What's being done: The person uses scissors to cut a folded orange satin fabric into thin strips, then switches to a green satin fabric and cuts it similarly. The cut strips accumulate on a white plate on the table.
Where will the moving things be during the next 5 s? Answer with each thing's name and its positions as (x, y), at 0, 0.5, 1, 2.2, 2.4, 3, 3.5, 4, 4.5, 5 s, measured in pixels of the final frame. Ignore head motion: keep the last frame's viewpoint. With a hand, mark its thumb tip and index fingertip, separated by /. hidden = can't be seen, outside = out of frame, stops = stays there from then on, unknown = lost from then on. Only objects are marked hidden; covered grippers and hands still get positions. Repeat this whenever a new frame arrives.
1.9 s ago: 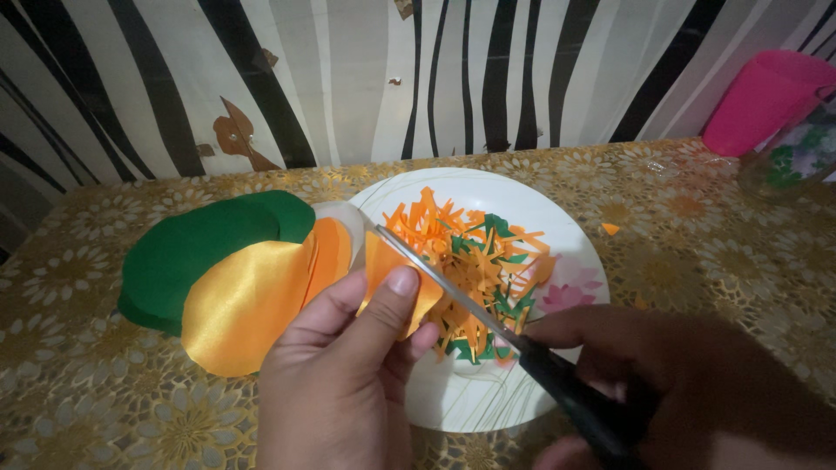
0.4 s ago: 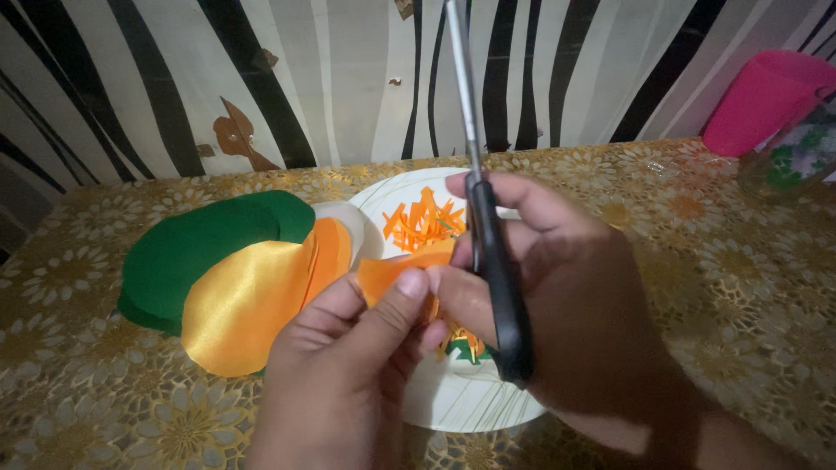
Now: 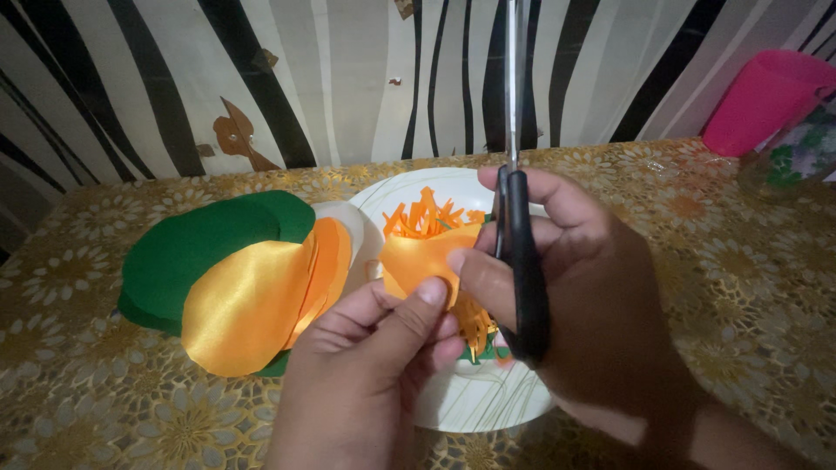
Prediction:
black-handled scissors: (513, 183) (510, 186) (516, 183) (517, 281) (491, 292) (483, 290) (529, 303) (512, 326) (514, 320) (498, 332)
small folded orange satin piece: (425, 261) (418, 261) (420, 259) (341, 234) (349, 239) (359, 245) (367, 247) (400, 256) stops
left hand: (429, 289)/(442, 283) (422, 286)/(438, 286) (426, 288)/(434, 297) (339, 265)/(359, 267) (349, 267)/(369, 271) (362, 268)/(382, 280) (369, 263)/(388, 283) (406, 278)/(423, 297) stops
right hand: (465, 266)/(482, 195) (457, 273)/(477, 195) (466, 272)/(486, 188) (512, 377)/(500, 306) (495, 397)/(479, 314) (470, 380)/(496, 333) (520, 413)/(510, 331) (508, 435)/(489, 350) (514, 417)/(505, 327) (512, 460)/(489, 353)

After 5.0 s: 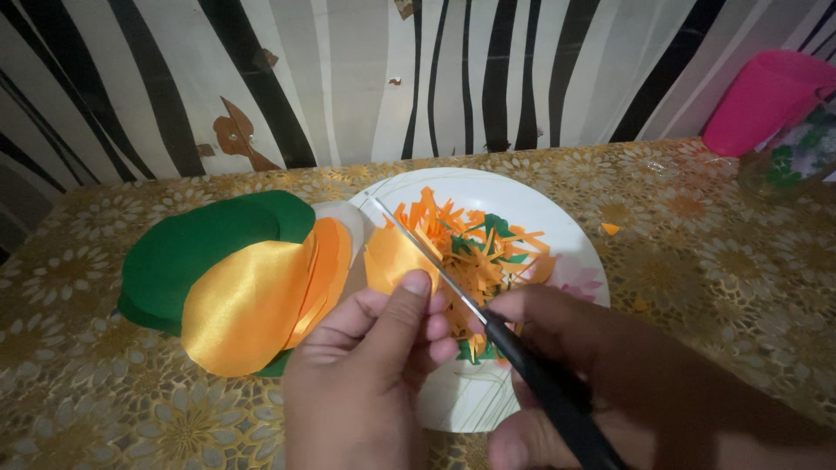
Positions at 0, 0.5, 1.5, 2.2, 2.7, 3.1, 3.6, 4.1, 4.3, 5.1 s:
black-handled scissors: (499, 333) (510, 324) (505, 333) (491, 331) (492, 327) (516, 310) (516, 310) (501, 327) (501, 327) (542, 261)
right hand: (513, 461)/(490, 353) (508, 442)/(507, 345) (510, 459)/(490, 347) (512, 323)/(496, 357) (471, 460)/(485, 348) (501, 447)/(513, 309) (515, 450)/(519, 308) (506, 469)/(497, 332) (501, 462)/(497, 337) (521, 368)/(531, 262)

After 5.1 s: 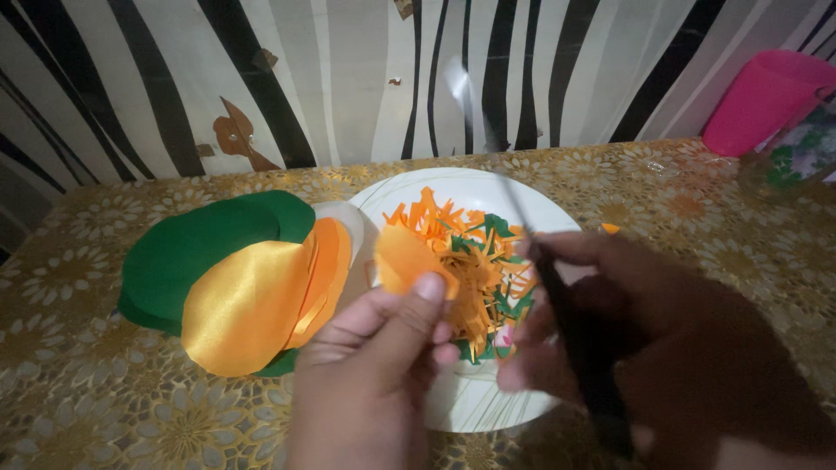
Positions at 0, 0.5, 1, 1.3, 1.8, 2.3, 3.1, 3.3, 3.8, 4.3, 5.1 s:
black-handled scissors: (543, 261) (495, 212) (501, 200) (504, 201) (493, 206) (499, 199) (524, 315) (518, 320) (520, 314) (516, 322) (529, 317)
small folded orange satin piece: (411, 261) (418, 261) (430, 265) (430, 265) (432, 266) (433, 255) (386, 240) (399, 247) (399, 247) (400, 247) (389, 246)
left hand: (424, 283)/(432, 301) (431, 288)/(442, 295) (414, 283)/(426, 281) (417, 280)/(421, 276) (416, 291)/(413, 268) (421, 284)/(429, 276) (372, 274)/(383, 264) (384, 281)/(397, 275) (386, 279)/(399, 274) (396, 285)/(406, 274) (391, 280)/(401, 274)
right hand: (523, 368)/(533, 263) (465, 324)/(471, 219) (481, 304)/(475, 223) (485, 304)/(485, 221) (470, 310)/(479, 211) (468, 302)/(479, 204) (558, 463)/(525, 311) outside/(521, 318) (540, 460)/(522, 299) (539, 457)/(527, 309) (556, 455)/(533, 301)

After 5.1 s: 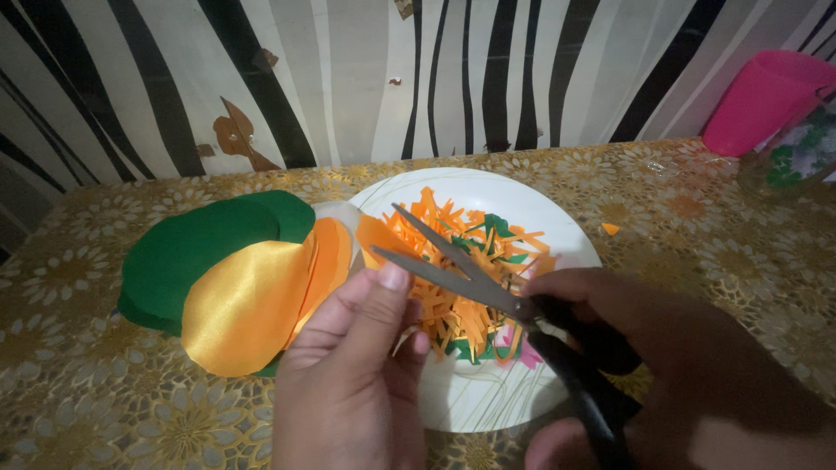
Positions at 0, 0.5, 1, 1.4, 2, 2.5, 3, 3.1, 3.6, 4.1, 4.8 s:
black-handled scissors: (526, 316) (516, 326) (519, 334) (523, 317) (522, 334) (535, 335) (524, 333) (524, 330) (524, 339) (537, 299) (505, 253)
small folded orange satin piece: (387, 245) (407, 251) (398, 253) (393, 253) (397, 253) (402, 255) (425, 257) (430, 257) (441, 282) hidden hidden
left hand: (389, 280)/(399, 274) (405, 284)/(416, 272) (403, 281)/(421, 270) (403, 285)/(414, 277) (393, 284)/(412, 275) (389, 279)/(399, 268) (417, 289)/(428, 278) (430, 285)/(440, 273) (431, 293)/(433, 292) (429, 317)/(418, 314) (409, 310)/(405, 262)
right hand: (553, 454)/(531, 300) (561, 449)/(526, 314) (536, 451)/(524, 337) (555, 458)/(524, 308) (576, 325)/(551, 330) (569, 418)/(550, 326) (577, 396)/(550, 319) (583, 369)/(550, 311) (518, 421)/(515, 334) (538, 372)/(547, 289) (489, 317)/(525, 281)

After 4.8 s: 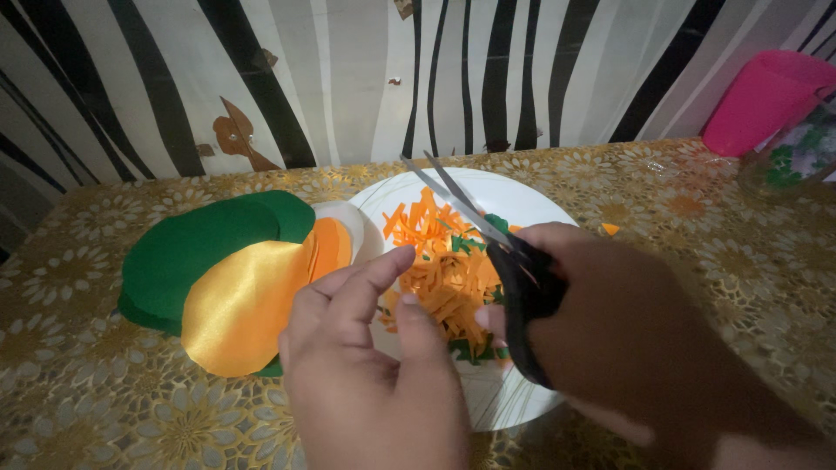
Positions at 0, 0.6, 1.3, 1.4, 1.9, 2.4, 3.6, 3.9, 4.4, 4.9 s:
black-handled scissors: (503, 251) (480, 270) (486, 255) (492, 251) (502, 235) (505, 232) (492, 236) (491, 230) (510, 206) (547, 197)
green satin circle: (199, 253) (199, 253) (199, 253) (199, 253) (199, 253) (191, 245) (128, 242) (103, 212) (174, 170) (421, 280)
left hand: (407, 308)/(403, 260) (392, 330)/(379, 286) (361, 336)/(344, 282) (328, 328)/(316, 281) (277, 305)/(235, 282) (195, 267)/(132, 246) (96, 249)/(34, 238) (51, 262)/(19, 229) (125, 214)/(136, 189) (367, 282)/(384, 242)
right hand: (487, 315)/(523, 279) (497, 319)/(495, 303) (498, 316)/(511, 294) (503, 307)/(512, 291) (507, 284)/(527, 261) (514, 279)/(531, 242) (487, 288)/(517, 222) (490, 286)/(519, 217) (468, 275)/(524, 202) (492, 262)/(518, 200)

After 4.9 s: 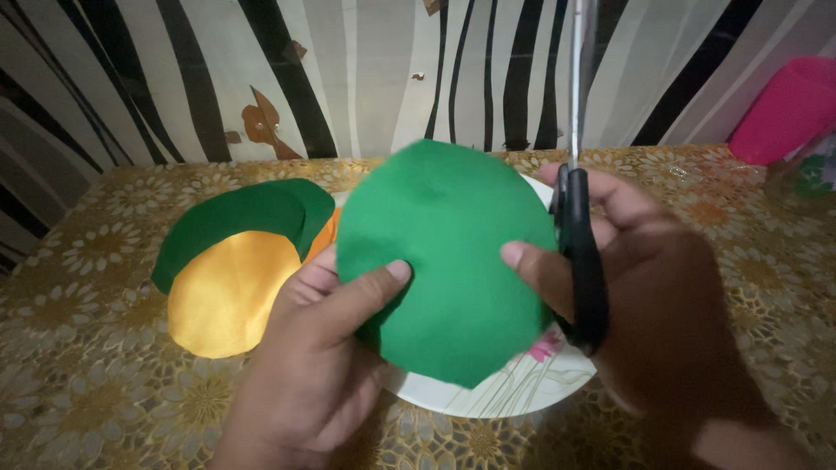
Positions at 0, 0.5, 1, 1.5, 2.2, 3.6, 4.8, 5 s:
black-handled scissors: (575, 189) (551, 125) (547, 138) (509, 145) (521, 140) (480, 166) (553, 228) (562, 276)
green satin circle: (447, 261) (417, 230) (412, 228) (427, 228) (423, 255) (330, 212) (314, 246) (311, 247)
left hand: (391, 263)/(409, 226) (287, 209)/(361, 199) (378, 253)/(370, 249) (383, 243)/(404, 229) (376, 251)/(334, 182) (368, 234)/(375, 224) (381, 238)/(377, 219) (379, 243)/(372, 220)
right hand: (516, 251)/(545, 192) (492, 210)/(516, 133) (494, 209)/(524, 143) (455, 229)/(475, 140) (464, 203)/(476, 143) (431, 268)/(451, 144) (526, 340)/(546, 227) (543, 401)/(538, 256)

